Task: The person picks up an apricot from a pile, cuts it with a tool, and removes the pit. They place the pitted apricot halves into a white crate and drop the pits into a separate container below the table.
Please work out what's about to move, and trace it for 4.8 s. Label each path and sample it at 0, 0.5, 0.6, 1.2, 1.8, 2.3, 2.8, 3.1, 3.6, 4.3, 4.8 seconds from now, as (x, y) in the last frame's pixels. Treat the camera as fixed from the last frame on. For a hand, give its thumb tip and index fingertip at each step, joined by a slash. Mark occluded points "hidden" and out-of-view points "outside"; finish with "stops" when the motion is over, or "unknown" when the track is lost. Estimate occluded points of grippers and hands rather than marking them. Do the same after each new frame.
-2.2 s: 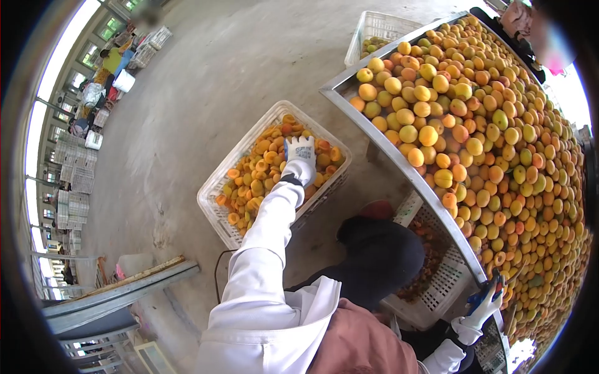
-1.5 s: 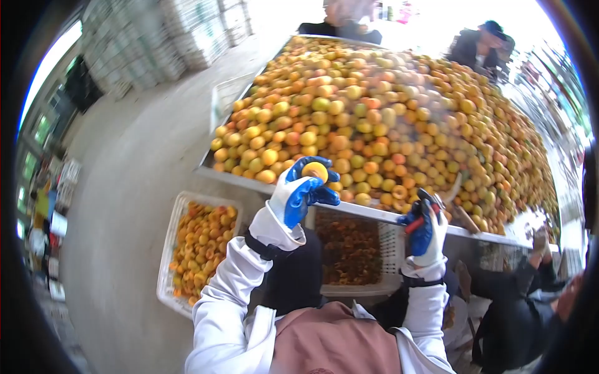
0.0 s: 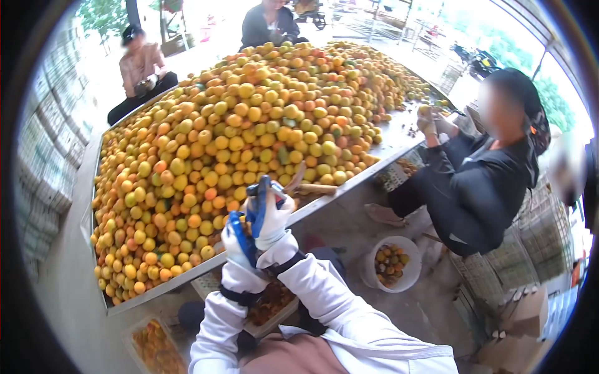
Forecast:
curved knife with red handle: (284, 192) (272, 198) (285, 191) (274, 191) (256, 202) (242, 198) (233, 212) (256, 194) (259, 191) (254, 201) (235, 222)
yellow apricot: (247, 221) hidden hidden hidden hidden (225, 207) (220, 218) (162, 248) hidden hidden hidden
left hand: (234, 214)/(245, 218) (238, 216)/(242, 219) (232, 218)/(240, 219) (230, 216)/(241, 219) (234, 214)/(246, 212) (219, 202)/(220, 192) (215, 216)/(220, 205) (162, 244)/(163, 228) (139, 332)/(125, 328) (179, 240)/(169, 233) (200, 219)/(196, 195)
right hand: (266, 181)/(254, 191) (254, 192)/(247, 196) (271, 181)/(258, 191) (259, 181)/(249, 195) (239, 196)/(234, 214) (229, 204)/(228, 204) (225, 225)/(228, 216) (246, 202)/(254, 199) (248, 200)/(253, 191) (253, 212)/(252, 203) (236, 237)/(228, 231)

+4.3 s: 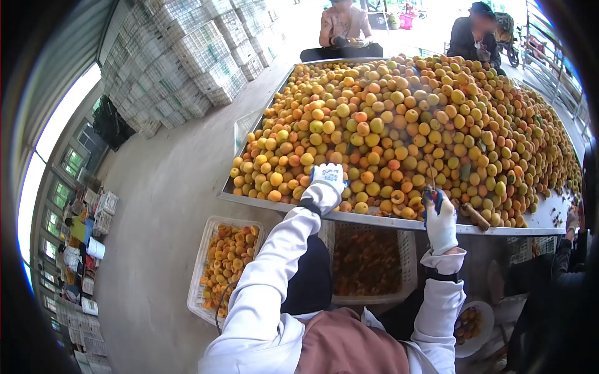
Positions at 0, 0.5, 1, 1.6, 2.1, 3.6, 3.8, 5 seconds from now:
curved knife with red handle: (434, 192) (421, 197) (424, 201) (427, 207) (438, 204) (440, 197) (425, 193) (434, 198)
yellow-orange apricot: hidden (403, 167) (413, 173) (426, 186) (436, 187) (399, 184) (410, 205) hidden
left hand: (345, 182)/(339, 173) (404, 175)/(407, 156) (412, 180)/(415, 160) (425, 186)/(427, 178) (439, 190)/(441, 181) (402, 184)/(401, 184) (412, 210)/(409, 193) (247, 217)/(241, 206)
right hand: (429, 200)/(431, 193) (414, 209)/(411, 201) (418, 215)/(415, 206) (419, 216)/(416, 210) (426, 213)/(425, 207) (430, 200)/(423, 194) (422, 198)/(413, 198) (422, 202)/(415, 196)

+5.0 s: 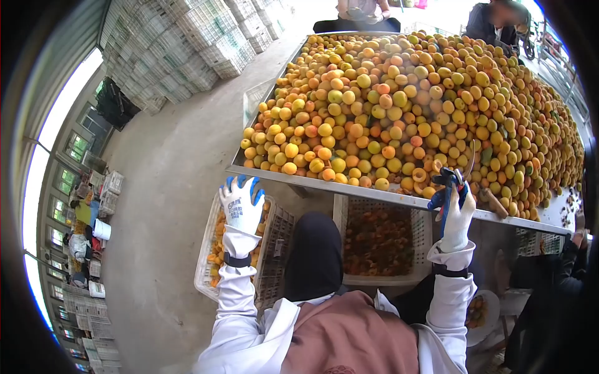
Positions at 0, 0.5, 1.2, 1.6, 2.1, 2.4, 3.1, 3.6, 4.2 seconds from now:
curved knife with red handle: (463, 180) (455, 181) (441, 185) (440, 189) (443, 194) (444, 196) (443, 174) (459, 178) (478, 184)
orange apricot: hidden hidden (427, 154) (439, 158) (442, 162) (443, 171) (445, 177) (442, 183) (458, 183)
left hand: (261, 192)/(254, 179) (348, 167)/(357, 154) (424, 167)/(429, 142) (439, 164)/(440, 144) (444, 173)/(438, 141) (444, 184)/(441, 146) (440, 168)/(444, 174) (444, 192)/(446, 175) (440, 155)/(441, 150)
right hand: (452, 183)/(444, 176) (444, 186)/(441, 184) (433, 194)/(430, 190) (432, 198)/(431, 197) (434, 204)/(431, 201) (437, 203)/(433, 201) (433, 191)/(424, 195) (453, 182)/(442, 184) (461, 184)/(458, 176)

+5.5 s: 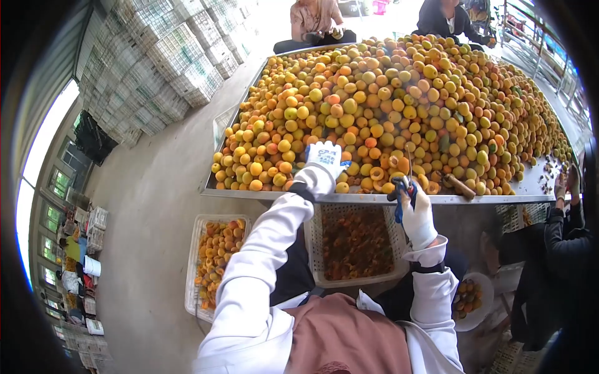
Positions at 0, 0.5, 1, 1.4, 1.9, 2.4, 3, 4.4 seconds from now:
curved knife with red handle: (410, 180) (398, 188) (392, 188) (389, 191) (387, 183) (385, 182) (408, 175) (421, 162)
golden orange apricot: hidden (371, 153) (375, 160) (373, 163) (379, 169) (376, 172) (383, 177) (226, 175)
left hand: (348, 165)/(335, 153) (370, 161)/(373, 143) (374, 165)/(381, 147) (379, 174)/(380, 144) (378, 168)/(387, 167) (381, 170)/(384, 173) (388, 184)/(384, 159) (233, 176)/(228, 164)
right hand: (401, 189)/(398, 184) (392, 200)/(390, 193) (390, 202)/(385, 200) (382, 204)/(381, 201) (378, 195)/(378, 192) (379, 194)/(375, 190) (399, 178)/(394, 178) (411, 164)/(418, 162)

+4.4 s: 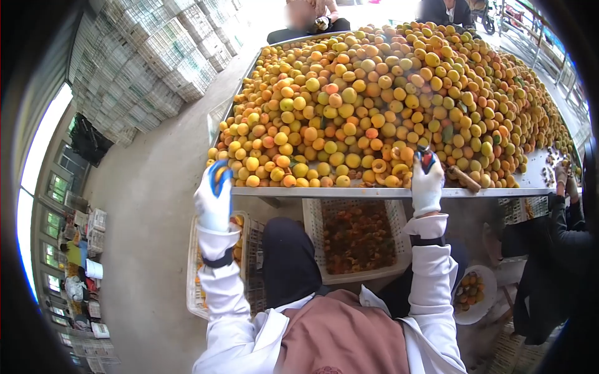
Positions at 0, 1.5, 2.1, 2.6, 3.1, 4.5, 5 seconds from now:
curved knife with red handle: (426, 154) (387, 180) (377, 181) (377, 185) (381, 179) (378, 187) (377, 186)
yellow-orange apricot: hidden (359, 148) (359, 151) (359, 155) (373, 166) (374, 169) (370, 170)
left hand: (228, 175)/(222, 162) (357, 157)/(362, 137) (351, 153)/(356, 138) (352, 158)/(355, 137) (369, 169)/(371, 156) (364, 165)/(377, 169) (363, 163)/(373, 164)
right hand: (416, 157)/(423, 154) (384, 193)/(383, 187) (375, 192)/(376, 186) (374, 196)/(374, 191) (374, 191)/(372, 187) (373, 198)/(371, 194) (372, 197)/(369, 193)

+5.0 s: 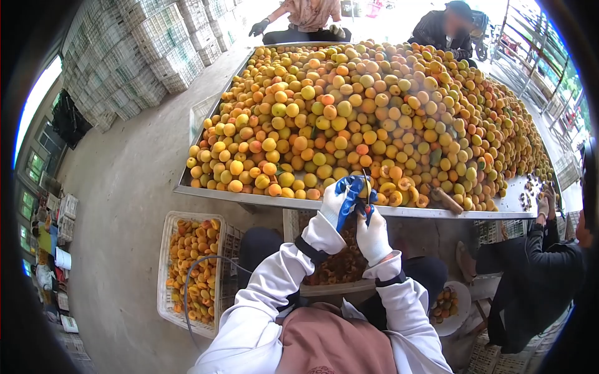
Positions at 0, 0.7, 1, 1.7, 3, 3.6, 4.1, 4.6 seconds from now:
curved knife with red handle: (368, 204) (364, 203) (401, 191) (402, 204) (418, 168) (418, 172) (395, 182) (362, 199)
yellow-orange apricot: (364, 188) (362, 191) (362, 190) (384, 223) hidden hidden hidden hidden
reddish-orange apricot: hidden hidden hidden hidden hidden (378, 158) (375, 192) (344, 213)
left hand: (359, 181)/(367, 182) (363, 188)/(364, 190) (368, 198)/(364, 179) (393, 236)/(392, 211) (362, 153)/(366, 143) (376, 166)/(376, 151) (256, 202)/(252, 181) (281, 227)/(283, 198)
right hand: (362, 214)/(359, 210) (366, 207)/(356, 217) (391, 198)/(383, 203) (377, 235)/(381, 216) (405, 168)/(398, 168) (406, 177)/(403, 175) (381, 190)/(376, 190) (346, 221)/(351, 203)

